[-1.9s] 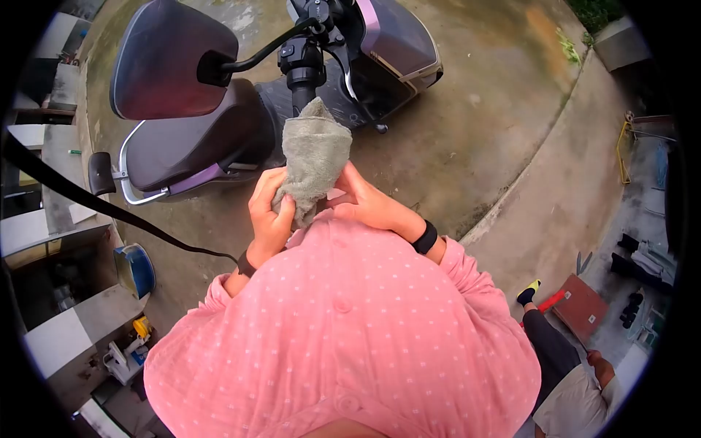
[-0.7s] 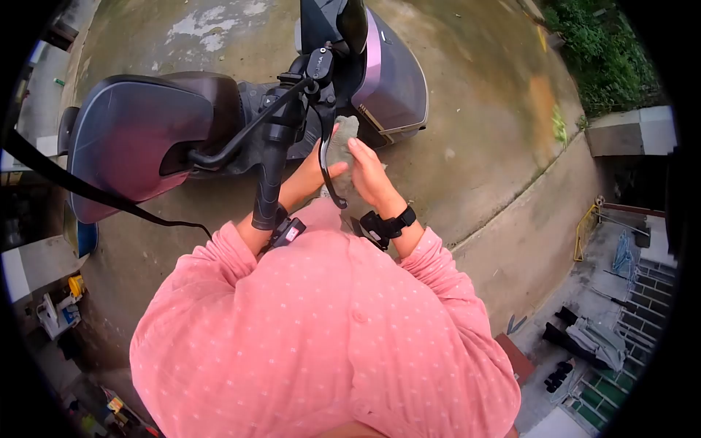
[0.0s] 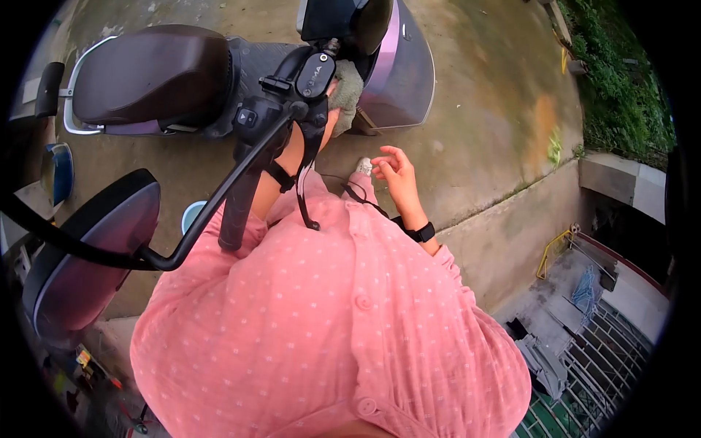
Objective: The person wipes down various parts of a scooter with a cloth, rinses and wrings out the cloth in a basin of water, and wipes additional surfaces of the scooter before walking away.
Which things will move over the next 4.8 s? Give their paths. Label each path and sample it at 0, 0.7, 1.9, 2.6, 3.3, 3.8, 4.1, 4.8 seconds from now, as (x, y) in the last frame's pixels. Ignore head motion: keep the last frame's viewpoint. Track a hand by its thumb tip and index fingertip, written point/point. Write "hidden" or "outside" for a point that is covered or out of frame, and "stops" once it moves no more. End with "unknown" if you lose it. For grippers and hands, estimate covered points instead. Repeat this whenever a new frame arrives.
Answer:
grey-green cloth: (346, 93) (347, 95) (373, 144) (427, 104) (431, 63) (407, 14) (379, 10) (431, 98)
left hand: (334, 109)/(333, 80) (352, 93)/(360, 67) (355, 144)/(347, 116) (233, 211)/(241, 200) (255, 199)/(255, 196) (267, 205)/(250, 206) (262, 199)/(250, 206) (271, 186)/(246, 191)
right hand: (382, 162)/(382, 150) (379, 153)/(377, 134) (385, 147)/(396, 119) (408, 97)/(424, 89) (404, 61)/(412, 45) (381, 6)/outside outside (422, 101)/(428, 104)

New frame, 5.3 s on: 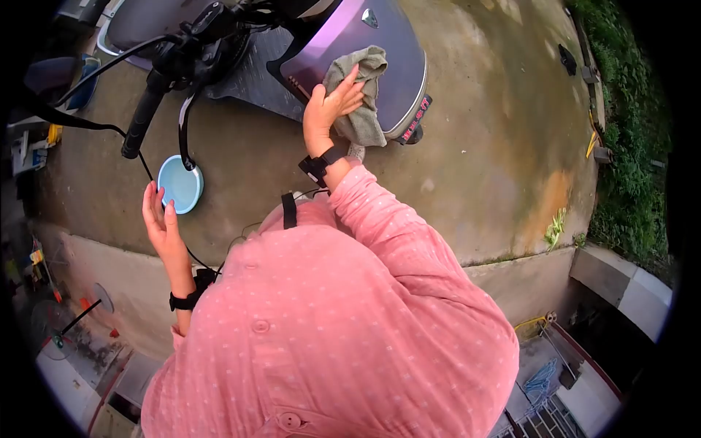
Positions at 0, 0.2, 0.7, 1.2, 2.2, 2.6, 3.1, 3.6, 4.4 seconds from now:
grey-green cloth: (359, 93) (322, 70) (357, 101) (363, 112) (201, 13) (211, 15) (223, 5) outside outside
left hand: (168, 203)/(154, 185) (170, 238)/(159, 223) (181, 265)/(175, 255) (143, 223)/(141, 213) (94, 134)/(98, 127) (107, 91)/(110, 86) (130, 22)/(117, 28) (122, 24)/(117, 28) (117, 12)/(120, 6)
right hand: (317, 80)/(350, 57) (290, 81)/(277, 70) (351, 127)/(342, 123) (345, 142)/(346, 125) (182, 18)/(203, 4) (205, 15)/(216, 1) outside outside outside

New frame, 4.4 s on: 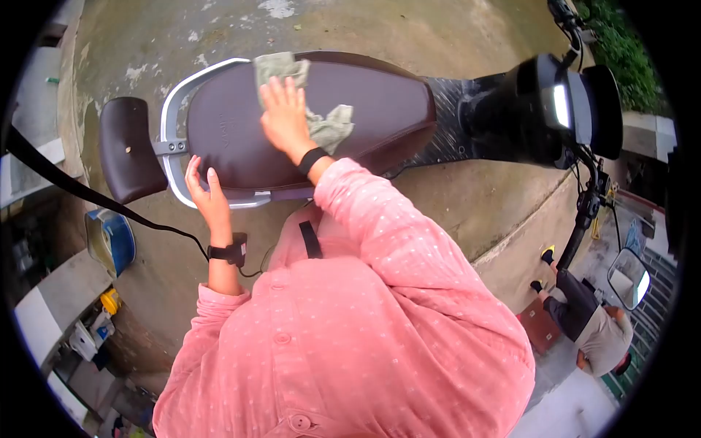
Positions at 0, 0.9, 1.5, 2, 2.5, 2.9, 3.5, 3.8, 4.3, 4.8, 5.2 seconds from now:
grey-green cloth: (301, 96) (358, 184) (390, 166) (326, 190) (349, 184) (298, 194) (378, 179) (366, 173) (252, 192) (309, 203) (206, 190)
left hand: (209, 169)/(198, 158) (294, 148)/(285, 119) (299, 145)/(291, 118) (198, 206)/(202, 191) (205, 191)/(207, 186) (197, 188)/(192, 184) (191, 187)/(189, 184) (191, 187)/(189, 182) (199, 192)/(199, 187) (159, 197)/(162, 188) (167, 189)/(176, 186)
right hand: (267, 113)/(267, 87) (331, 188)/(355, 180) (418, 143)/(421, 134) (284, 196)/(302, 184) (361, 185)/(369, 180) (296, 192)/(306, 191) (385, 170)/(396, 166) (389, 162)/(396, 157) (254, 193)/(261, 191) (298, 213)/(311, 205) (188, 194)/(193, 187)

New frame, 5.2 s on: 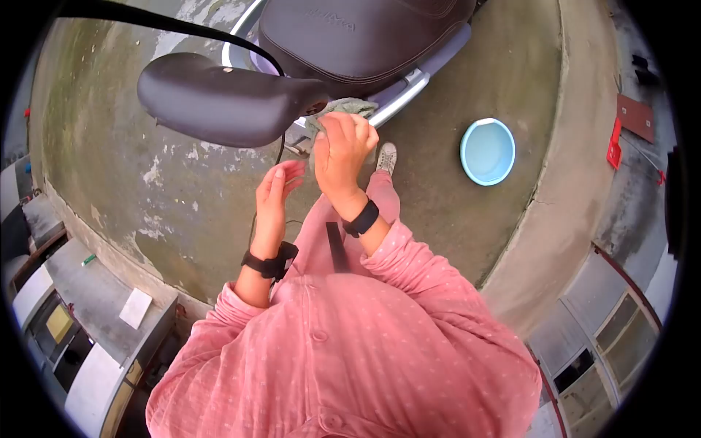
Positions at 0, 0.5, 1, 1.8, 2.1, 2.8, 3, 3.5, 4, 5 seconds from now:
grey-green cloth: (342, 114) (396, 125) (444, 125) (194, 120) (185, 78) (180, 89) (160, 27) (193, 161) (261, 43) (288, 24)
left hand: (281, 173)/(289, 165) (241, 156)/(229, 131) (287, 132)/(271, 113) (199, 208)/(150, 155) (219, 135)/(152, 133) (149, 207)/(135, 199) (107, 286)/(80, 298) (207, 150)/(222, 128) (261, 63)/(245, 48) (295, 24)/(306, 2)
right hand: (321, 140)/(320, 125) (456, 109)/(425, 84) (486, 109)/(466, 93) (217, 136)/(173, 143) (182, 78)/(157, 76) (179, 68)/(174, 71) outside (133, 212)/(105, 188) (240, 93)/(234, 65) (235, 115)/(277, 104)

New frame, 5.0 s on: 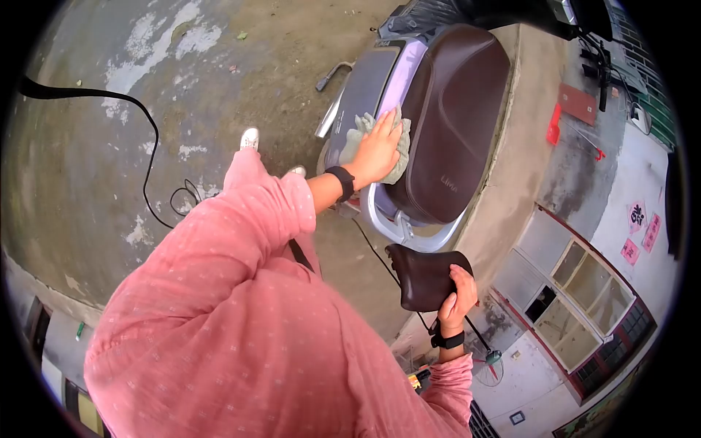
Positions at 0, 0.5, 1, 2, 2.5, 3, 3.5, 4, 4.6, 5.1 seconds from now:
grey-green cloth: (381, 146) (384, 147) (391, 137) (440, 38) (406, 49) (411, 46) (399, 36) (409, 40) (391, 110) (357, 53)
left hand: (392, 151)/(397, 124) (394, 140)/(391, 111) (385, 128)/(386, 121) (443, 39)/(449, 38) (398, 56)/(408, 51) (419, 45)/(425, 38) (407, 50)/(414, 45) (399, 40)/(402, 39) (390, 115)/(391, 97) (358, 65)/(359, 67)
right hand: (452, 288)/(454, 271) (319, 299)/(322, 287) (438, 273)/(443, 262) (437, 137)/(451, 133) (441, 139)/(454, 137) (442, 138)/(452, 141) (442, 136)/(455, 137) (441, 139)/(456, 131) (447, 133)/(462, 131) (447, 131)/(465, 130)

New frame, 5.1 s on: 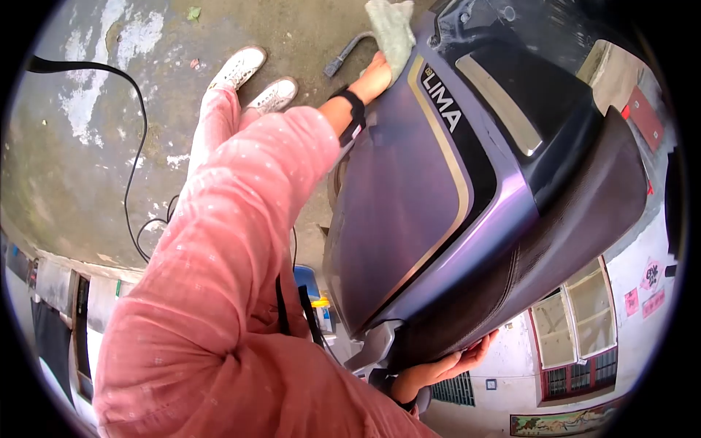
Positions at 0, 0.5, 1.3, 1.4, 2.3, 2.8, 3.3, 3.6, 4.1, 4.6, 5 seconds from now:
grey-green cloth: (391, 33) (398, 110) (365, 196) (367, 178) (369, 301) (377, 292) (386, 307) (386, 291) (416, 291) (460, 280) (465, 273)
left hand: (392, 63)/(393, 56) (424, 115)/(420, 84) (386, 217)/(394, 190) (381, 204)/(384, 175) (351, 343)/(362, 338) (398, 338)/(411, 326) (396, 334)/(410, 317) (382, 344)/(388, 335) (326, 319)/(338, 314) (296, 329)/(295, 320) (316, 326)/(301, 310)
right hand: (462, 349)/(493, 332) (464, 342)/(494, 323) (344, 377)/(367, 377) (286, 337)/(299, 330) (357, 307)/(371, 303) (390, 301)/(399, 291) (383, 316)/(393, 313) (395, 304)/(402, 295) (415, 302)/(428, 294) (445, 288)/(461, 276) (454, 286)/(463, 276)

